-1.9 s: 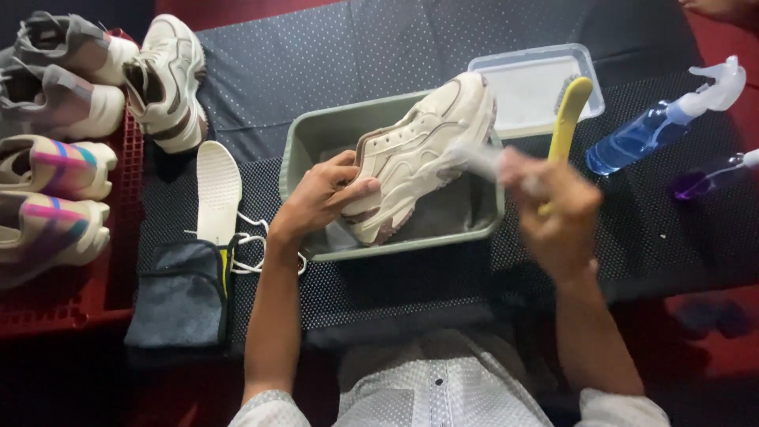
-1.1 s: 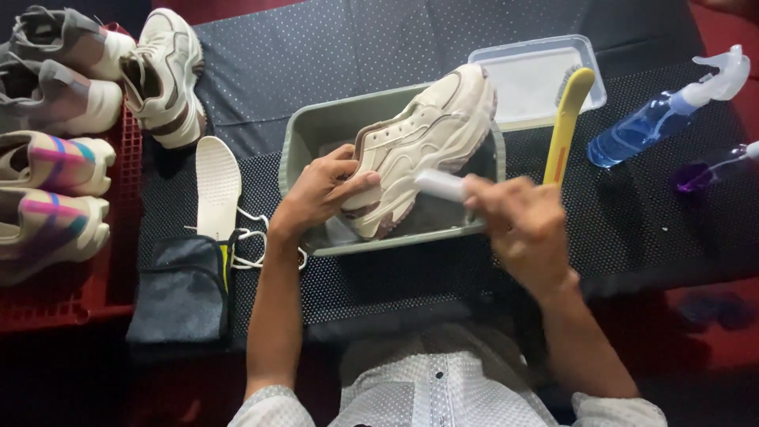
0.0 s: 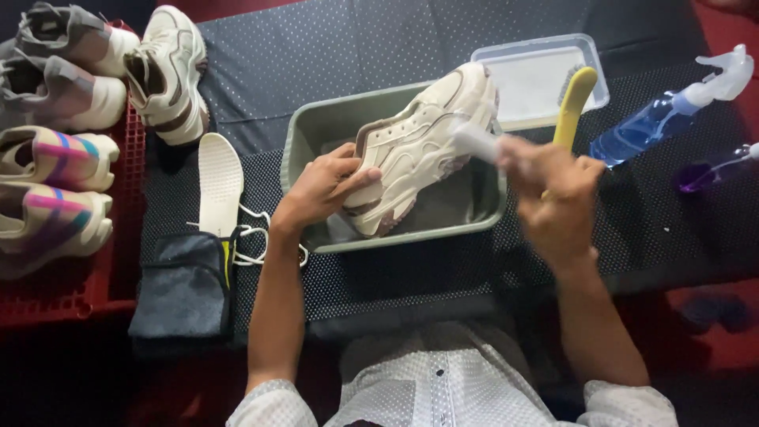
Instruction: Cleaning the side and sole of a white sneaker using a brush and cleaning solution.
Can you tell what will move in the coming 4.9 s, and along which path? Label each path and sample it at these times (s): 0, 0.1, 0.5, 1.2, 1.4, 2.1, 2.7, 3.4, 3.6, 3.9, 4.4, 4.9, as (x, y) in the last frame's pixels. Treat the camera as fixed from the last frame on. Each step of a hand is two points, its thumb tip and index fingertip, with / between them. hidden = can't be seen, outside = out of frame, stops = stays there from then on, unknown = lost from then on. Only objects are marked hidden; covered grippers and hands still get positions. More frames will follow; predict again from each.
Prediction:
small white scrub brush: (490, 147) (455, 193) (510, 122) (500, 103) (483, 111) (479, 154) (514, 131) (438, 199) (459, 168) (430, 194) (463, 182) (450, 188)
right hand: (502, 162)/(504, 160) (467, 199)/(460, 190) (511, 129)/(513, 119) (521, 114)/(515, 104) (502, 128)/(496, 128) (499, 176)/(487, 163) (528, 149)/(533, 122) (462, 212)/(441, 192) (486, 184)/(465, 161) (465, 206)/(438, 189) (482, 185)/(470, 169) (459, 193)/(458, 178)

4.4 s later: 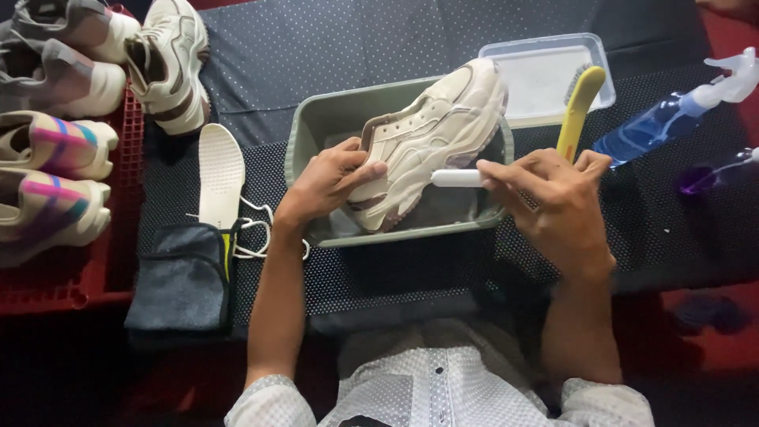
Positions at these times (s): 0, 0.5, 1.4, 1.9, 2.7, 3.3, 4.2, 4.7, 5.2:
small white scrub brush: (472, 179) (458, 184) (432, 193) (438, 191) (407, 208) (458, 185) (397, 201) (370, 211) (397, 194)
left hand: (385, 167)/(372, 183) (385, 165)/(364, 188) (384, 167)/(375, 182) (381, 168)/(371, 181) (382, 167)/(368, 185) (382, 166)/(370, 184) (372, 150)/(361, 183) stops
right hand: (491, 182)/(480, 166) (467, 190)/(467, 175) (449, 191)/(437, 186) (460, 187)/(448, 182) (428, 207)/(412, 202) (480, 177)/(466, 175) (416, 197)/(407, 197) (385, 204)/(370, 203) (417, 191)/(416, 192)

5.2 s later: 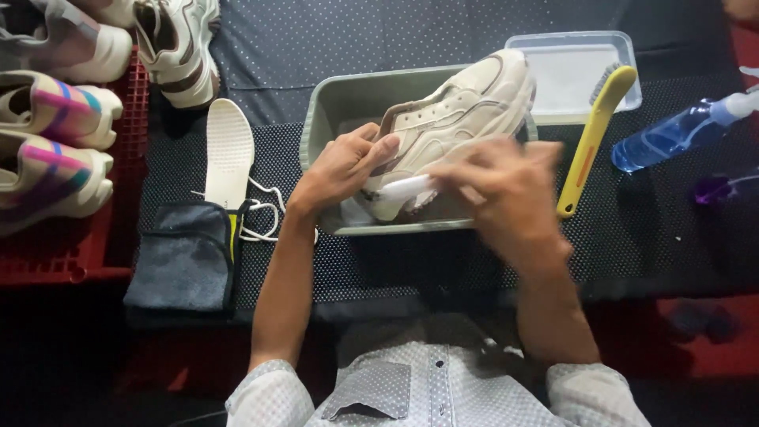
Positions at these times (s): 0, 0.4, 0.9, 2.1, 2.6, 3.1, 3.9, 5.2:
small white scrub brush: (420, 185) (418, 183) (480, 163) (398, 193) (415, 196) (439, 177) (418, 189) (423, 174)
left hand: (393, 138)/(378, 178) (394, 138)/(377, 174) (394, 137)/(366, 173) (391, 138)/(382, 179) (395, 138)/(378, 177) (392, 138)/(377, 175) (395, 139)/(377, 176) (393, 143)/(399, 161)
right hand: (441, 183)/(439, 185) (439, 179)/(432, 180) (499, 162)/(493, 145) (410, 192)/(407, 191) (431, 191)/(428, 198) (459, 173)/(455, 174) (429, 184)/(430, 185) (448, 199)/(430, 171)

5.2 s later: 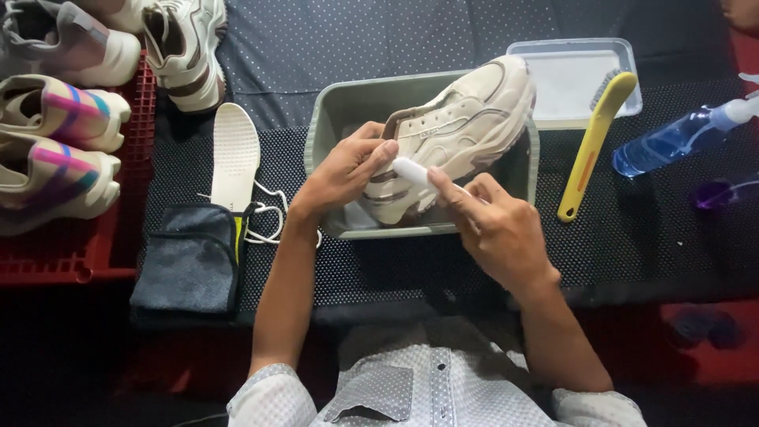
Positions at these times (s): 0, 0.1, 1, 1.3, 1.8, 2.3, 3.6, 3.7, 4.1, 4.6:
small white scrub brush: (425, 178) (452, 163) (602, 106) (577, 113) (565, 105) (568, 103) (580, 127) (539, 144) (450, 172) (477, 151)
left hand: (395, 147)/(400, 165) (396, 149)/(401, 166) (403, 157)/(398, 173) (402, 157)/(408, 162) (402, 153)/(408, 161) (405, 164)/(406, 166) (405, 165)/(403, 169) (405, 170)/(402, 167) (405, 166)/(402, 170) (400, 159)/(403, 170)
right hand: (449, 202)/(432, 175) (471, 188)/(460, 164) (605, 136)/(622, 97) (578, 135)/(592, 106) (571, 112)/(580, 123) (573, 114)/(582, 125) (590, 155)/(605, 129) (549, 171)/(557, 142) (479, 200)/(462, 172) (500, 176)/(486, 145)

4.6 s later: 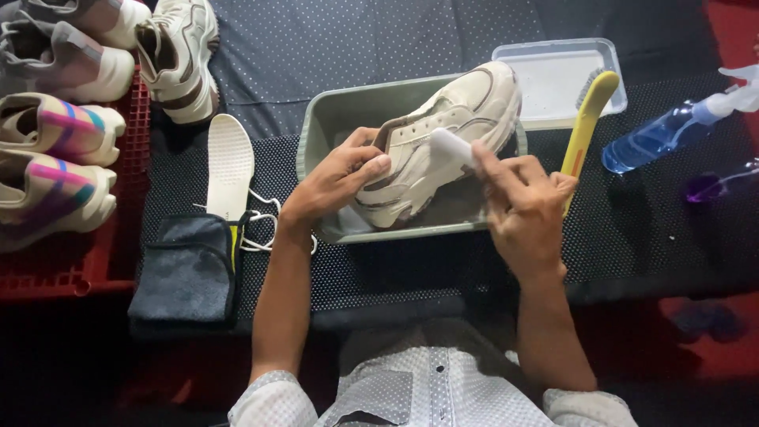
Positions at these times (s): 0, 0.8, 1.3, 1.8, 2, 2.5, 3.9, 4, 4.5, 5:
small white scrub brush: (465, 153) (493, 157) (439, 170) (444, 151) (419, 185) (413, 175) (426, 162) (436, 145) (441, 140) (430, 166)
left hand: (389, 164)/(394, 174) (389, 161)/(390, 174) (400, 186)/(405, 156) (398, 190)/(401, 160) (394, 206)/(402, 161) (393, 217)/(399, 162) (390, 233)/(403, 156) (391, 232)/(404, 153) stops
right hand: (488, 177)/(473, 147) (516, 176)/(503, 151) (461, 192)/(448, 165) (472, 180)/(458, 153) (449, 198)/(427, 174) (446, 197)/(429, 179) (458, 178)/(437, 156) (464, 166)/(447, 138) (466, 166)/(453, 140) (457, 181)/(438, 162)

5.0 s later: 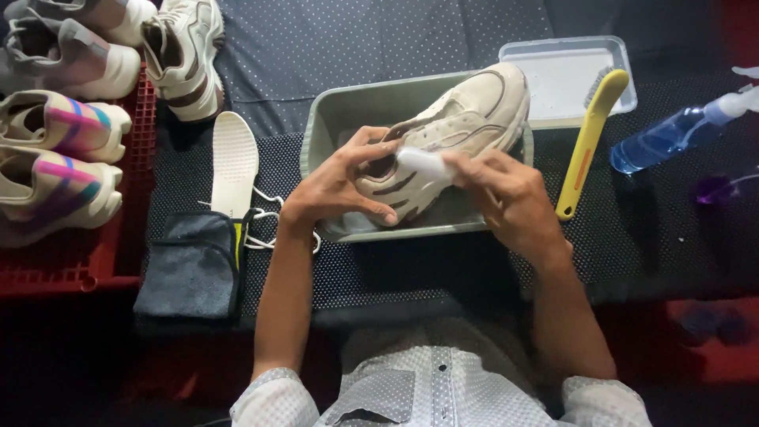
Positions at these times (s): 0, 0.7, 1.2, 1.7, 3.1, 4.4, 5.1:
small white scrub brush: (435, 165) (436, 159) (449, 145) (444, 152) (461, 152) (452, 150) (493, 133)
left hand: (394, 234)/(410, 146) (394, 232)/(409, 145) (395, 235)/(412, 143) (393, 234)/(410, 144) (394, 236)/(412, 142) (416, 168)/(431, 155) (407, 169)/(426, 141)
right hand: (462, 180)/(443, 161) (465, 178)/(447, 156) (473, 167)/(460, 145) (471, 171)/(455, 149) (490, 174)/(473, 149) (477, 189)/(462, 154) (515, 171)/(500, 132)

